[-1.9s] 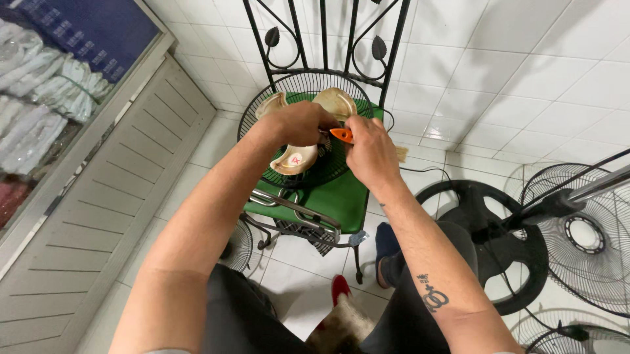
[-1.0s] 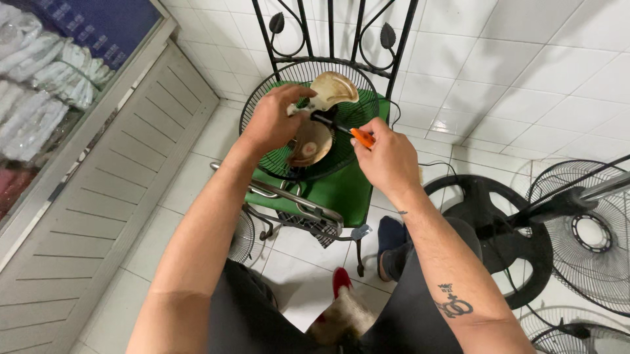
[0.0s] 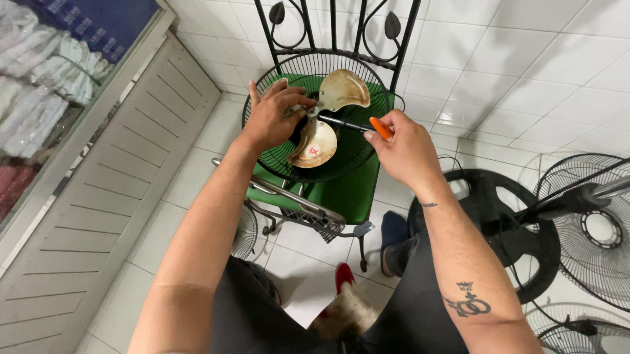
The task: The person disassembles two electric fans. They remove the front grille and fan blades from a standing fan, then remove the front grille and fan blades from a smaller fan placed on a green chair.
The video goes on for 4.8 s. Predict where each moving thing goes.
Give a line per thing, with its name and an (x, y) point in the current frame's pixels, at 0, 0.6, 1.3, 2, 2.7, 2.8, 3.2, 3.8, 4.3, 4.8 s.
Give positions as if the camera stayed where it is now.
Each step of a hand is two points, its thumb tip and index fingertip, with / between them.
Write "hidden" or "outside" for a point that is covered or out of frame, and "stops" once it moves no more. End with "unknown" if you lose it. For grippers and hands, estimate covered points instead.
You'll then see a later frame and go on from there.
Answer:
black-handled screwdriver: (352, 126) (353, 126) (345, 125) (342, 123) (342, 125) (340, 123) (341, 123) (340, 124) (342, 124) (346, 128)
paintbrush with orange-tipped handle: (396, 143) (396, 143) (395, 150) (385, 145) (391, 139) (390, 135) (387, 135) (381, 137) (381, 139) (388, 141)
left hand: (303, 113)/(312, 105) (303, 114)/(313, 106) (302, 114)/(312, 105) (303, 113)/(313, 103) (303, 114)/(313, 104) (303, 114)/(313, 104) (304, 116)/(316, 105) (331, 133)/(339, 119) (339, 133)/(347, 121) (339, 142)/(337, 105)
right hand: (367, 133)/(381, 127) (367, 135)/(382, 130) (373, 141)/(375, 128) (359, 140)/(361, 123) (358, 141)/(361, 129) (359, 140)/(367, 130) (359, 135)/(360, 124) (362, 140)/(359, 120) (354, 142)/(356, 121) (354, 127)/(368, 128)

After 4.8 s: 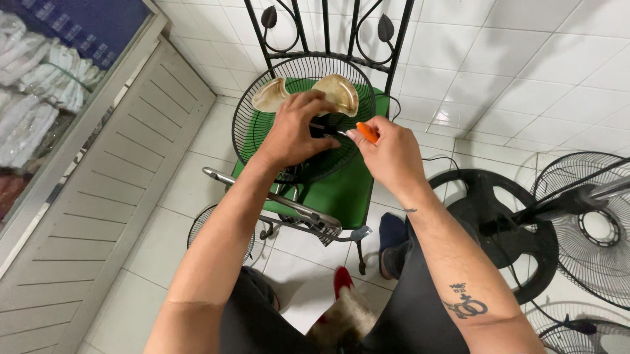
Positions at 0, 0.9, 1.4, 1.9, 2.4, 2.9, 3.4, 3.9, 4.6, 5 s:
black-handled screwdriver: (341, 132) (337, 126) (339, 126) (338, 133) (334, 133) (332, 129) (322, 129) (319, 125) (318, 122) (318, 120)
paintbrush with orange-tipped handle: (383, 145) (375, 145) (376, 145) (366, 159) (363, 158) (365, 151) (355, 155) (358, 153) stops
left hand: (334, 146)/(331, 109) (326, 138)/(297, 98) (328, 132)/(300, 97) (323, 135)/(297, 98) (325, 133)/(298, 95) (323, 134)/(297, 96) (321, 135)/(297, 95) (318, 144)/(296, 94) (317, 144)/(295, 95) (309, 140)/(293, 90)
right hand: (348, 131)/(363, 132) (349, 134)/(364, 129) (352, 133)/(364, 129) (345, 142)/(354, 136) (343, 142)/(351, 138) (342, 139)/(353, 134) (336, 146)/(338, 137) (336, 146)/(333, 126) (336, 144)/(332, 118) (337, 139)/(332, 117)

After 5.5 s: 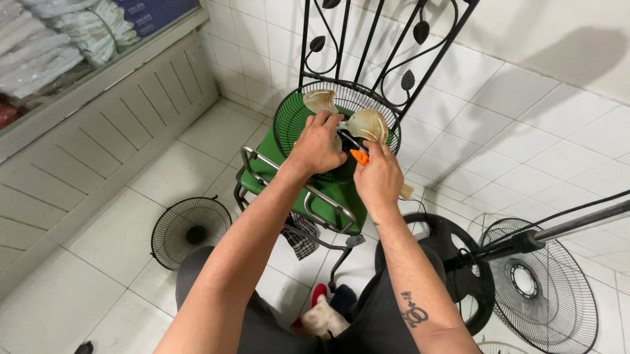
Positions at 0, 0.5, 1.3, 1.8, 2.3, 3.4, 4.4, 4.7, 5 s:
cream three-blade fan propeller: (341, 125) (340, 125) (340, 126) (339, 125) (339, 125) (350, 133) (357, 132) (357, 129) (352, 95)
black-handled screwdriver: (354, 142) (355, 142) (355, 141) (350, 135) (352, 137) (391, 127) (402, 122) (402, 119) (419, 104)
paintbrush with orange-tipped handle: (380, 173) (380, 174) (380, 169) (381, 164) (382, 164) (406, 160) (409, 161) (407, 159) (408, 149)
left hand: (341, 154)/(340, 116) (342, 153)/(342, 113) (341, 156)/(344, 117) (340, 157)/(344, 116) (340, 156)/(345, 115) (348, 128)/(330, 131) (352, 130)/(339, 135) (354, 126)/(339, 131) (347, 96)/(334, 103)
right hand: (364, 161)/(366, 143) (362, 161)/(365, 142) (363, 157)/(368, 144) (363, 147)/(371, 143) (366, 147)/(367, 139) (385, 135)/(397, 146) (394, 128)/(400, 137) (395, 126)/(397, 135) (409, 108)/(404, 123)

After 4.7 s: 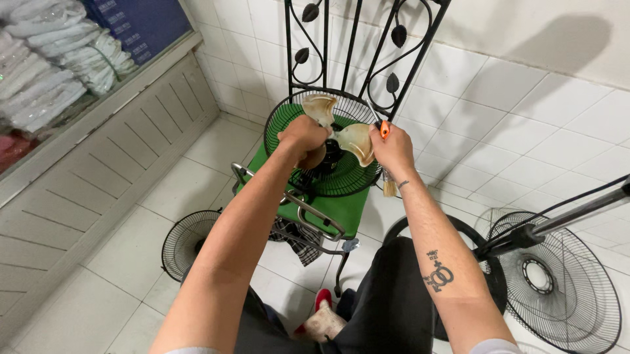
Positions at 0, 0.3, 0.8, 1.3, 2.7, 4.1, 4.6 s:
cream three-blade fan propeller: (332, 134) (320, 101) (250, 119) (189, 148) (189, 256) (195, 243) (195, 243)
black-handled screwdriver: (377, 120) (392, 104) (334, 138) (270, 130) (219, 232) (240, 149) (248, 139)
paintbrush with orange-tipped handle: (387, 158) (387, 148) (358, 162) (296, 169) (228, 251) (348, 157) (359, 124)
left hand: (331, 131)/(319, 137) (320, 103)/(309, 111) (248, 117)/(249, 128) (195, 152)/(196, 156) (190, 265)/(188, 258) (253, 140)/(259, 131) (260, 137)/(248, 128)
right hand: (371, 127)/(375, 135) (383, 109)/(380, 123) (329, 152)/(342, 150) (265, 142)/(276, 150) (213, 234)/(215, 238) (341, 123)/(340, 136) (361, 117)/(366, 109)

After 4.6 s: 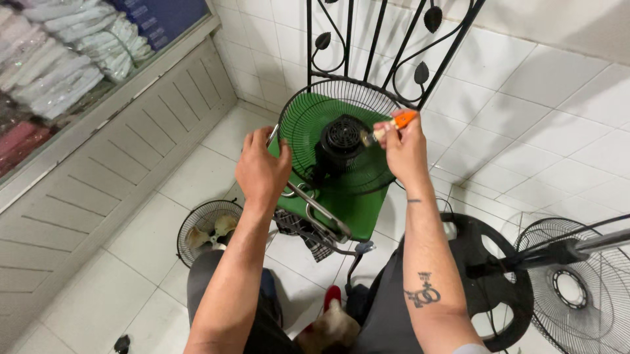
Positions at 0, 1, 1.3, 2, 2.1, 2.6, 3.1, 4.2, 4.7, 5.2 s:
black-handled screwdriver: (270, 141) (248, 156) (237, 158) (262, 168) (262, 168) (252, 161) (267, 165) (277, 176) (288, 178) (291, 178)
paintbrush with orange-tipped handle: (388, 128) (414, 178) (412, 159) (409, 118) (415, 117) (427, 113) (386, 147) (431, 10) (419, 26) (376, 21)
small black fan with rear grille and chrome stand: (342, 142) (347, 143) (342, 133) (324, 107) (328, 107) (333, 117) (334, 119) (361, 114) (357, 135) (338, 131)
left hand: (284, 140)/(271, 129) (273, 151)/(260, 155) (262, 159)/(250, 156) (275, 166)/(270, 158) (269, 167)/(269, 160) (268, 153)/(264, 146) (283, 159)/(281, 137) (293, 169)/(294, 158) (302, 174)/(301, 164) (304, 175)/(304, 169)
right hand: (391, 120)/(396, 112) (401, 146)/(400, 150) (404, 136)/(400, 126) (389, 102)/(397, 92) (394, 99)/(403, 93) (398, 97)/(422, 96) (391, 97)/(372, 115) (389, 32)/(394, 37) (377, 51)/(375, 57) (345, 28)/(356, 25)

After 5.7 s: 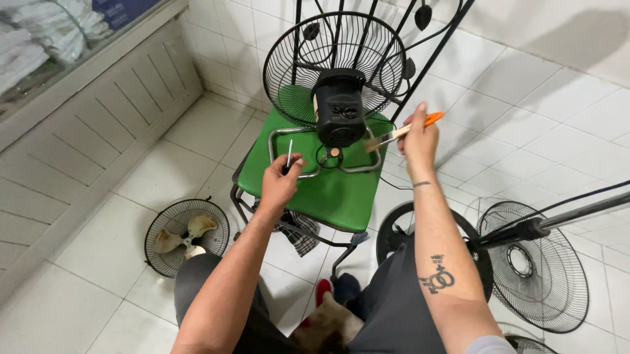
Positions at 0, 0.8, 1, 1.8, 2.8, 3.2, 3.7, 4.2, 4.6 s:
black-handled screwdriver: (286, 165) (307, 172) (309, 166) (309, 162) stops
paintbrush with orange-tipped handle: (402, 132) (366, 146) stops
left hand: (300, 160)/(301, 157) (307, 180)/(315, 158) (310, 174)/(309, 162) (308, 168)/(311, 156) (304, 166)/(308, 154) (304, 166)/(308, 154) (302, 164)/(300, 155) (306, 166)/(302, 158) (309, 163)/(304, 163)
right hand: (424, 106)/(407, 127) (364, 154)/(364, 151) (348, 162)/(350, 152) (351, 161)/(351, 155) stops

